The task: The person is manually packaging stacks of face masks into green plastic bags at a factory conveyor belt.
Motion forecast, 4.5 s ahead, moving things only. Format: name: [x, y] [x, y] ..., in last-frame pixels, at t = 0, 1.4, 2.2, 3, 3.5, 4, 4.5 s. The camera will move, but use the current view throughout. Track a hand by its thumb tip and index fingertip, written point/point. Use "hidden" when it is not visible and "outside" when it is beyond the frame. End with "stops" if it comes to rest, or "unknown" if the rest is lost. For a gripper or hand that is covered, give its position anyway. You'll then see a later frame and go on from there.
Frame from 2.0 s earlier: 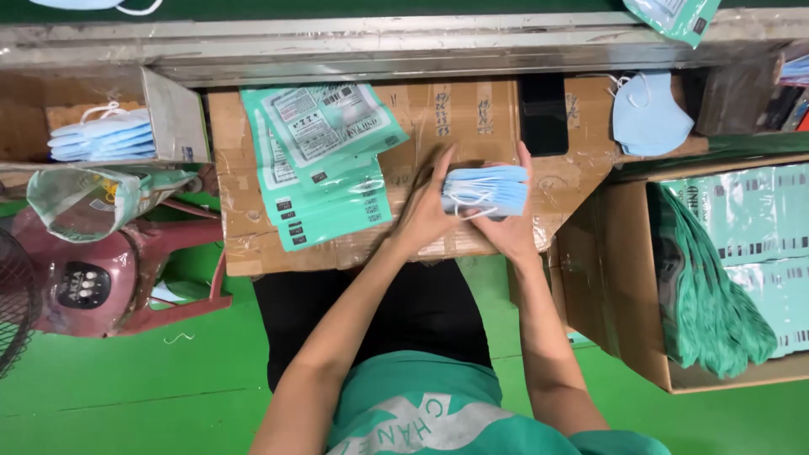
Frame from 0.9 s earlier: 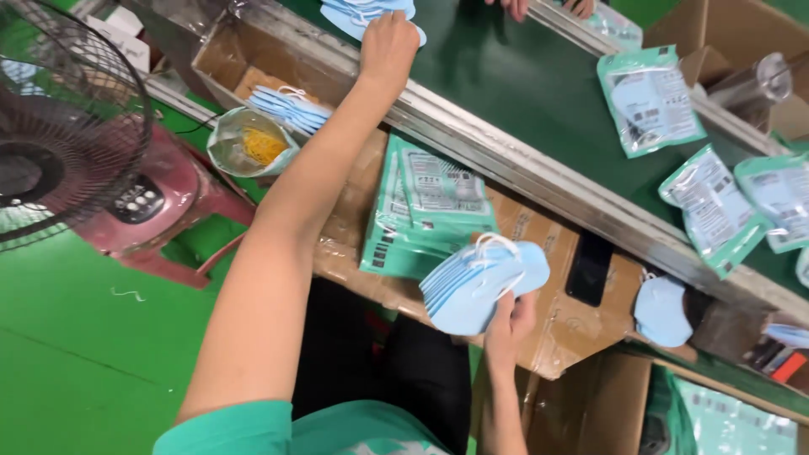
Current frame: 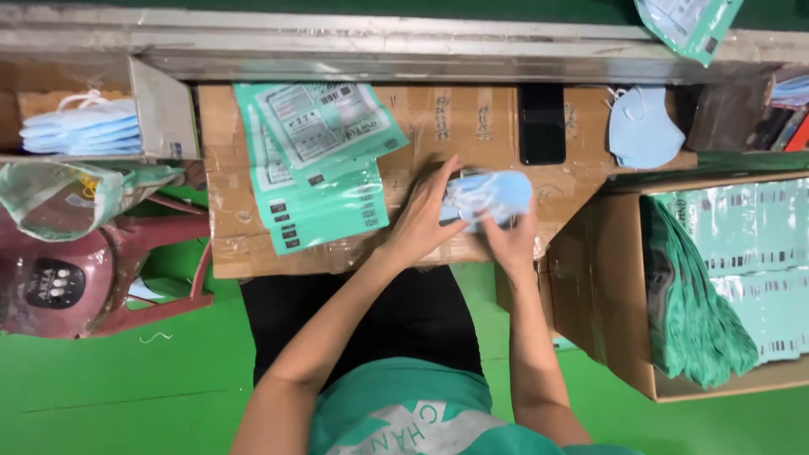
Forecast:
stack of light blue face masks: [487, 198] [407, 203] [401, 176] [409, 225] [415, 262] [411, 270] [504, 178]
green plastic mask bag: [326, 124] [341, 132] [314, 123] [398, 240] [416, 263] [410, 270] [387, 283]
left hand: [466, 225]/[451, 154] [342, 171]/[340, 163] [363, 200]/[351, 182] [395, 260]/[393, 241] [360, 255]/[359, 248] [391, 273]/[392, 263] [396, 279]/[393, 269]
right hand: [479, 211]/[509, 181] [409, 192]/[410, 176] [418, 211]/[411, 191] [438, 244]/[442, 233] [479, 216]/[483, 217] [440, 247]/[449, 244] [419, 270]/[417, 260]

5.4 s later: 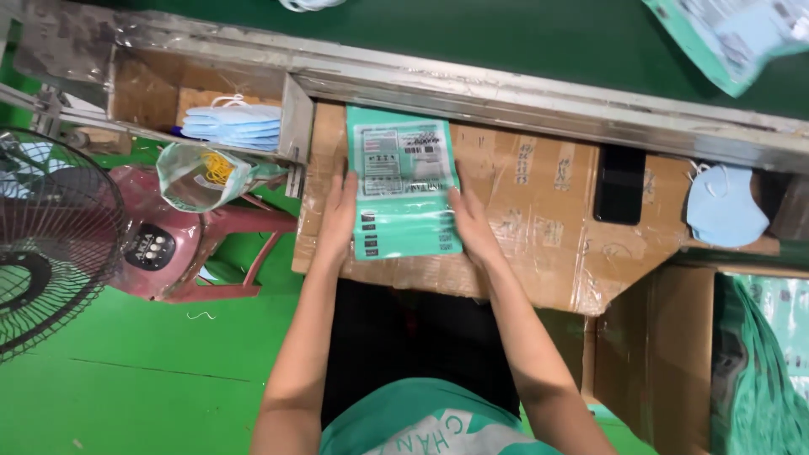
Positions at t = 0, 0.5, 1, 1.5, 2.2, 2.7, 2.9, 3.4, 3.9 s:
stack of light blue face masks: outside outside [542, 179] [549, 227] [553, 224] [394, 253] [270, 264] [208, 314] [412, 266]
left hand: [351, 176]/[344, 169] [407, 15]/outside [542, 206]/[555, 199] [524, 263]/[516, 185] [519, 249]/[510, 195] [441, 283]/[420, 215] [334, 259]/[312, 228] [284, 294]/[271, 262] [445, 266]/[433, 216]
right hand: [450, 188]/[458, 163] [489, 191]/[478, 172] [545, 212]/[593, 171] [539, 251]/[583, 209] [569, 237]/[571, 223] [469, 225]/[474, 196] [361, 175]/[344, 168] [234, 111]/[234, 107] [482, 288]/[523, 208]

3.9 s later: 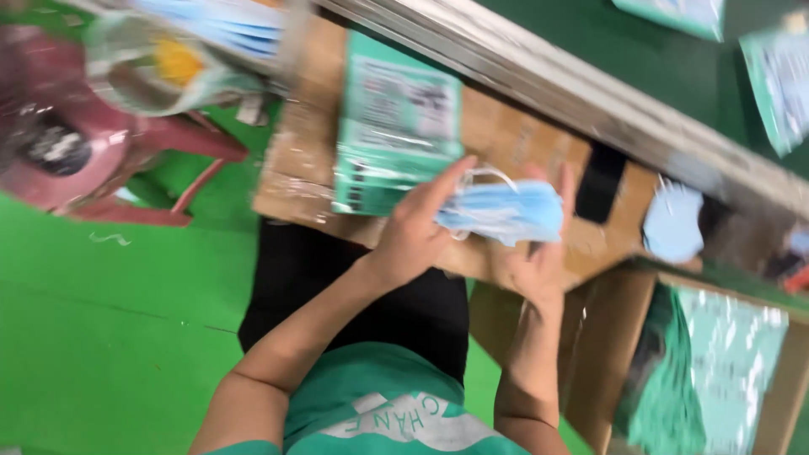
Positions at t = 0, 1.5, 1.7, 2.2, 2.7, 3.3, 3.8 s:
stack of light blue face masks: [502, 211] [448, 206] [473, 194] [480, 190] [514, 136] [487, 230] [472, 254]
green plastic mask bag: [403, 107] [434, 116] [455, 121] [476, 132] [504, 138] [484, 225] [475, 242]
left hand: [456, 219]/[462, 162] [436, 143]/[431, 139] [465, 213]/[471, 203] [452, 195]/[455, 178] [485, 288]/[484, 282] [463, 218]/[464, 207] [465, 222]/[470, 213]
right hand: [504, 248]/[559, 171] [461, 195]/[474, 188] [483, 190]/[497, 176] [498, 196]/[504, 182] [522, 200]/[522, 184] [548, 224]/[563, 209] [529, 222]/[528, 225]

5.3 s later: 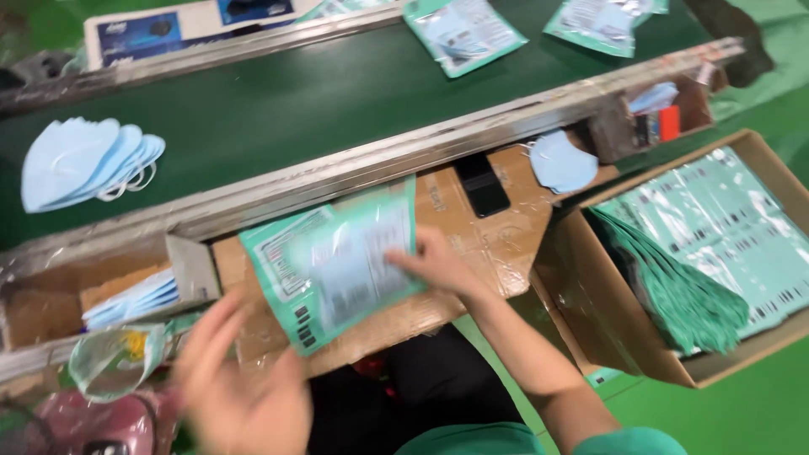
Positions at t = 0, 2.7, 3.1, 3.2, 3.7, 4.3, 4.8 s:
stack of light blue face masks: [360, 263] [457, 102] stops
green plastic mask bag: [360, 259] [455, 112] stops
stack of light blue face masks: [95, 162] [95, 162] [95, 162] [95, 162] [95, 162] [332, 133] [513, 273]
right hand: [388, 259]/[383, 251] [409, 253]/[395, 247] [421, 242]/[408, 234] [425, 239]/[413, 231] [437, 251]/[423, 246] [456, 251]/[457, 230] [491, 282]/[492, 247]

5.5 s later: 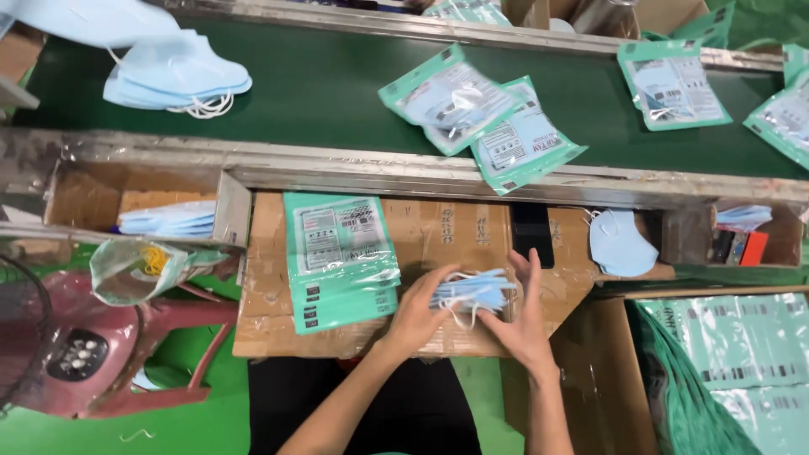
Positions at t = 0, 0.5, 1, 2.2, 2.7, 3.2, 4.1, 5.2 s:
stack of light blue face masks: [471, 293] [480, 291] [479, 293] [377, 283] [384, 304] [408, 299] [392, 250] [416, 342]
green plastic mask bag: [339, 238] [339, 238] [339, 238] [339, 238] [336, 248] [383, 235] [397, 251] [416, 335]
left hand: [459, 309]/[451, 260] [472, 315]/[453, 254] [468, 307]/[448, 251] [358, 265]/[361, 255] [341, 284]/[345, 274] [353, 299]/[327, 284] [424, 365]/[426, 348] [381, 308]/[382, 301]
right hand: [473, 315]/[521, 252] [469, 310]/[523, 256] [463, 306]/[504, 253] [400, 267]/[397, 243] [398, 288]/[399, 273] [424, 277]/[426, 263] [431, 290]/[425, 282] [454, 290]/[458, 288]

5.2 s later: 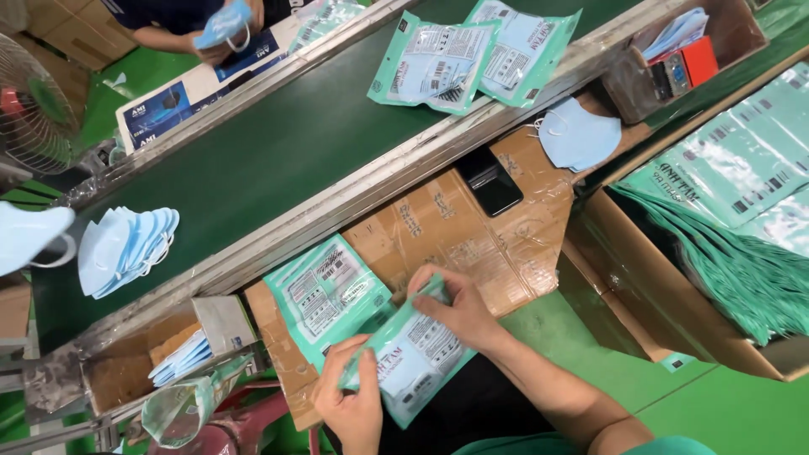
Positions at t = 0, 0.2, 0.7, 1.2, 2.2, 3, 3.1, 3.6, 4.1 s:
stack of light blue face masks: [412, 361] [412, 360] [371, 305] hidden hidden hidden hidden hidden hidden
green plastic mask bag: [411, 354] [410, 355] [379, 301] [395, 79] [395, 79] [395, 79] [395, 79] [395, 79] hidden
stack of light blue face masks: [126, 249] [126, 249] [126, 249] [126, 249] [438, 262] [464, 276] [462, 273] [459, 259] [447, 254]
left hand: [365, 352]/[362, 346] [368, 353]/[365, 351] [349, 358]/[315, 336] [332, 346]/[296, 320] [409, 285]/[406, 253] [463, 293]/[420, 251] [466, 295]/[424, 254] [457, 282]/[424, 260] [344, 336]/[340, 326]
right hand: [419, 297]/[422, 293] [413, 305]/[419, 304] [384, 282]/[389, 278] [399, 251]/[389, 232] [439, 265]/[434, 227] [458, 290]/[469, 226] [457, 295]/[465, 228] [487, 263]/[489, 238] [484, 242]/[480, 225]

